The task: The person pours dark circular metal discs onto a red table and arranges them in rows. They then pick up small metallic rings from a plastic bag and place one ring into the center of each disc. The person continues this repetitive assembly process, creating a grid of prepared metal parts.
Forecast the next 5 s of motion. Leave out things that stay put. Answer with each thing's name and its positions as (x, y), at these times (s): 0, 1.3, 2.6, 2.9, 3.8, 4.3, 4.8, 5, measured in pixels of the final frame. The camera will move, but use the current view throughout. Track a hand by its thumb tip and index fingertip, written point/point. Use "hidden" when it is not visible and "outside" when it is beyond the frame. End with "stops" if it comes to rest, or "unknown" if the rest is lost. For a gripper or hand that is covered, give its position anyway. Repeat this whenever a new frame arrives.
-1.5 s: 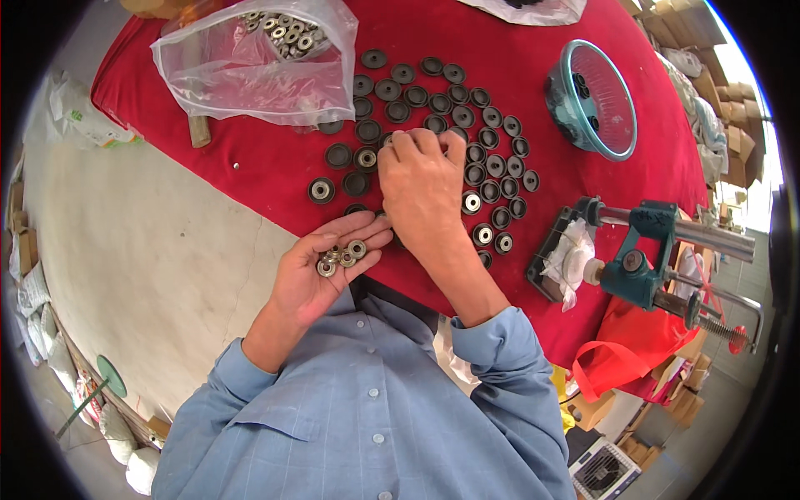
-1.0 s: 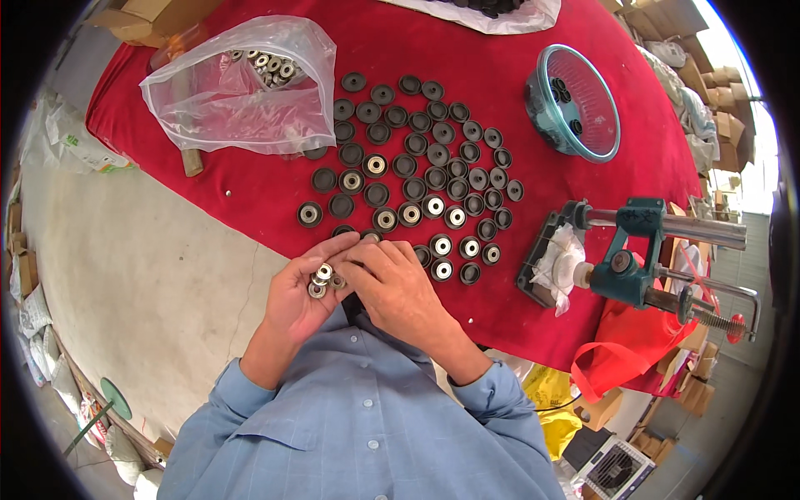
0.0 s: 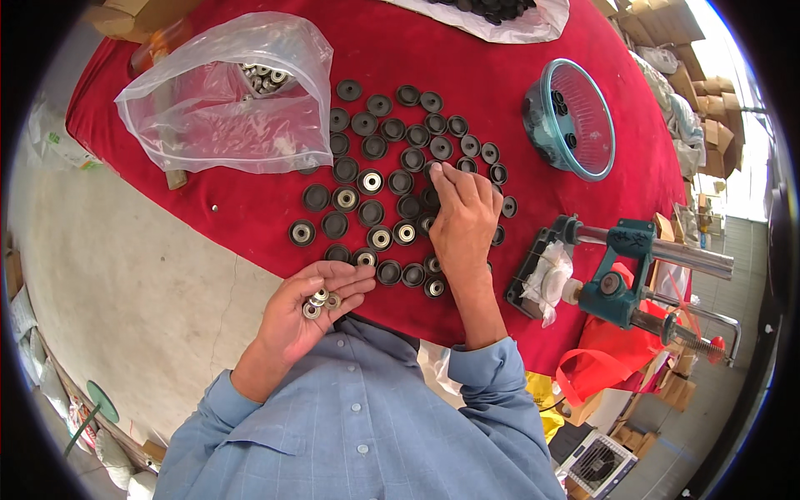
handful of metal rings: (320, 302) (315, 295) (357, 311) (360, 312) (351, 305) stops
small metal ring: hidden hidden hidden hidden (361, 286) (430, 234) (488, 190) (488, 191)
left hand: (318, 278)/(351, 266) (305, 266)/(339, 255) (363, 292)/(379, 286) (368, 295)/(379, 297) (341, 266)/(384, 270) (335, 263)/(380, 272) (336, 263)/(386, 272) unknown
right hand: (443, 196)/(438, 170) (385, 222)/(374, 181) (475, 200)/(479, 189) (471, 207)/(473, 193) (456, 238)/(455, 208) (430, 254)/(436, 237) (487, 204)/(490, 188) (488, 219)/(488, 193)

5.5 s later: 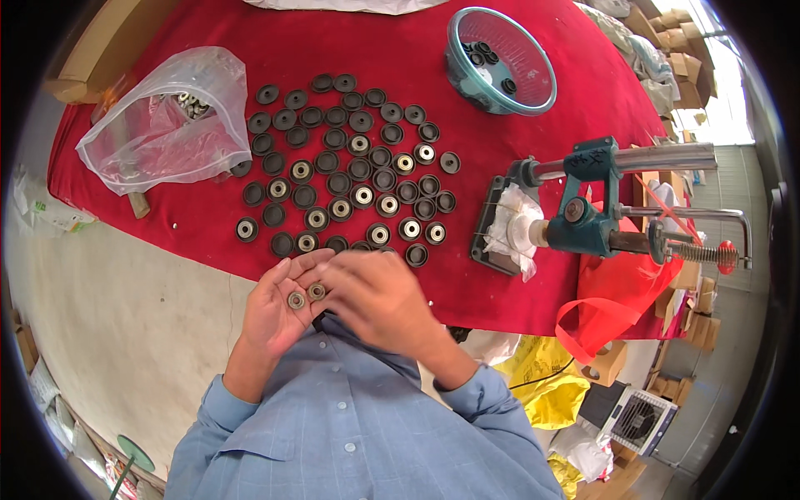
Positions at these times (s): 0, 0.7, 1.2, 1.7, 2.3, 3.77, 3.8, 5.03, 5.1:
clear plastic bag of metal rings: (170, 122) (170, 122) (170, 122) (170, 122) (170, 122) (170, 118) (166, 121) (175, 108) (176, 107)
small metal ring: hidden (310, 287) (292, 260) (362, 119) (365, 118) (364, 125) stops
left hand: (284, 256)/(331, 251) (304, 302)/(315, 274) (285, 258)/(298, 252) (346, 128)/(354, 113) (343, 131)/(363, 117) (182, 107)/(181, 93) (191, 105)/(189, 87) (222, 69)/(215, 61) (219, 68)/(214, 58)
right hand: (339, 296)/(327, 266) (454, 167)/(461, 157) (455, 192)/(452, 164) (451, 192)/(450, 162) (444, 191)/(446, 163) (441, 188)/(447, 162) unknown

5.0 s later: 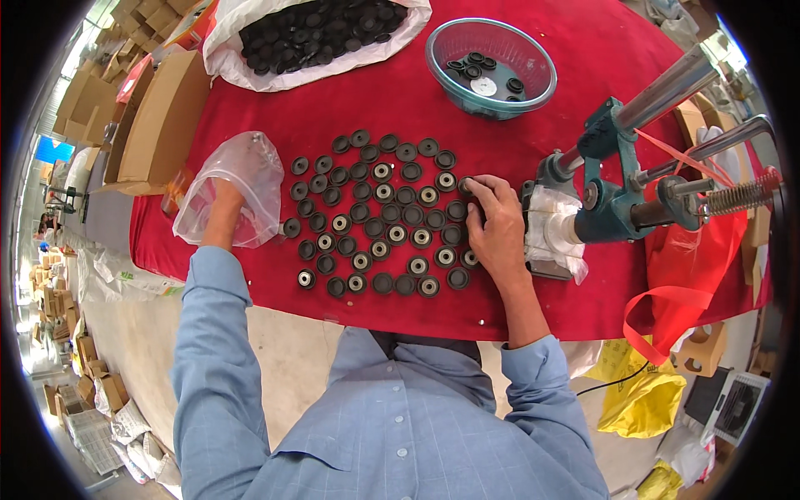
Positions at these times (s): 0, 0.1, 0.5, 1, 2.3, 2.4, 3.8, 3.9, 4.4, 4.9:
clear plastic bag of metal rings: (231, 190) (232, 189) (230, 195) (229, 199) (219, 214) stops
handful of metal rings: hidden hidden hidden hidden (368, 295) (369, 294) (379, 282) (381, 284) (371, 274) (375, 276)
small metal ring: hidden hidden hidden hidden hidden hidden (441, 145) (437, 149) (436, 148) (418, 150)
left hand: (260, 151)/(253, 145) (258, 150)/(251, 142) (237, 159)/(239, 154) (247, 179)/(244, 160) (349, 252)/(363, 253) (354, 252)/(368, 254) (369, 251)/(395, 242) (371, 253)/(395, 245) (359, 246)/(385, 241) (364, 248)/(385, 258)
right hand: (474, 206)/(470, 181) (476, 207)/(472, 182) (479, 205)/(473, 181) (476, 204)/(470, 180) (365, 288)/(367, 266) (367, 285)/(370, 266) (446, 150)/(443, 141) (446, 153)/(442, 143) (457, 159)/(443, 144) (382, 268)/(370, 250)

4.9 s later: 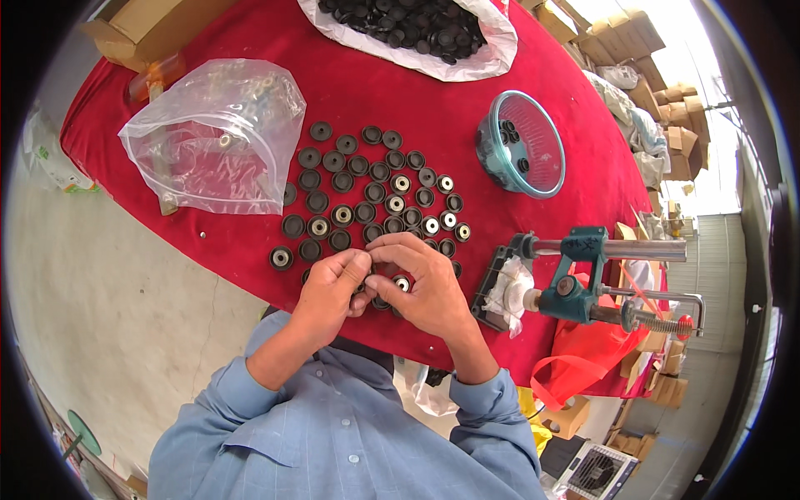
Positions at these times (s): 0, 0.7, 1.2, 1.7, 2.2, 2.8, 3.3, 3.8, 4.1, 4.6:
handful of metal rings: (362, 282) (373, 255) (339, 267) (322, 286) (322, 276) (341, 269) (320, 266) (313, 265) (308, 267) (308, 255)
small metal ring: hidden (397, 231) (439, 174) (431, 179) stops
small metal ring: hidden hidden hidden hidden hidden (350, 257) (392, 140) stops
left hand: (363, 251)/(376, 267) (374, 223)/(387, 229) (338, 243)/(359, 241) (321, 255)/(347, 262) (319, 249)/(343, 246) (339, 251)/(353, 265) (321, 245)/(342, 243) (310, 237)/(336, 244) (304, 238)/(331, 243) (301, 225)/(327, 217)
right hand: (375, 278)/(371, 256) (405, 232)/(390, 218) (441, 179)/(441, 168) (432, 183)/(433, 173) (431, 198)/(427, 177) (356, 260)/(345, 238) (394, 138)/(397, 130) (407, 157)/(395, 135) (408, 167)/(396, 137) (410, 169)/(401, 136)

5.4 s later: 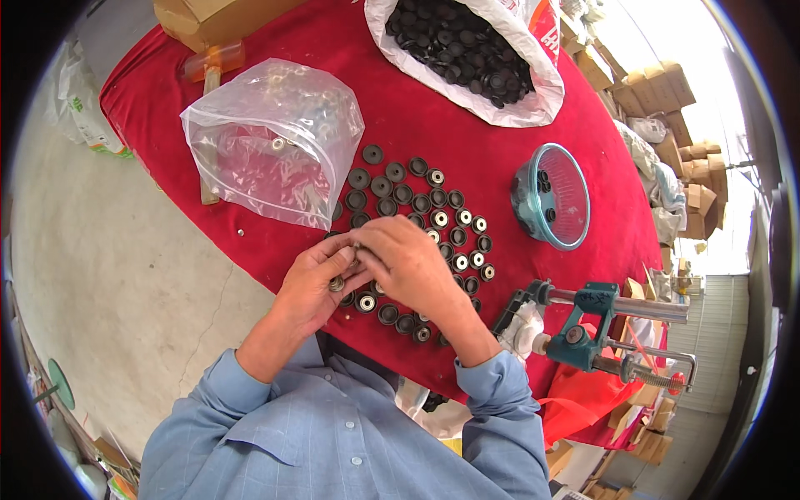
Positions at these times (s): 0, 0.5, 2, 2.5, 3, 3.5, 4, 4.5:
handful of metal rings: (338, 281) (307, 240) (332, 266) (324, 237) (326, 234) (333, 261) (330, 246) (307, 247)
small metal ring: (356, 247) (395, 170) stops
small metal ring: hidden hidden (362, 232) (376, 187) stops
small metal ring: hidden hidden hidden hidden hidden (332, 245) (373, 147) (374, 153)
left hand: (351, 246)/(364, 235) (311, 210)/(327, 196) (339, 235)/(356, 218) (326, 214)/(338, 196) (318, 213)/(340, 197) (331, 255)/(351, 224) (329, 251)/(345, 228) (300, 240)/(316, 224)
right hand: (366, 252)/(361, 232) (398, 178)/(399, 167) (371, 234)/(369, 220) (384, 204)/(378, 183) (379, 210)/(374, 184) (349, 247)/(340, 227) (379, 154)/(374, 144) (387, 179)/(373, 151)

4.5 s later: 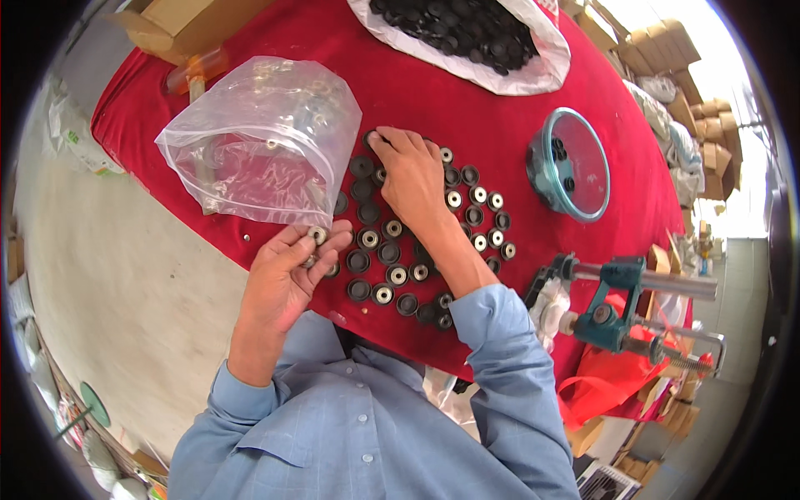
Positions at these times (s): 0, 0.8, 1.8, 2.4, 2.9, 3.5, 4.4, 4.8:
handful of metal rings: (314, 245) (335, 259) hidden hidden hidden hidden hidden hidden
left hand: (305, 239)/(321, 219) (334, 235)/(347, 214) (303, 217)/(305, 209) (323, 195)/(317, 187) (326, 185)/(318, 174) (324, 174)/(313, 170) (341, 282)/(353, 267) (340, 288)/(342, 273)
right hand: (391, 162)/(372, 135) (343, 251)/(337, 236) (371, 188)/(354, 165) (429, 186)/(420, 162) (472, 296)/(472, 278) (407, 313)/(419, 299) (435, 333)/(438, 313) (431, 341)/(434, 317)

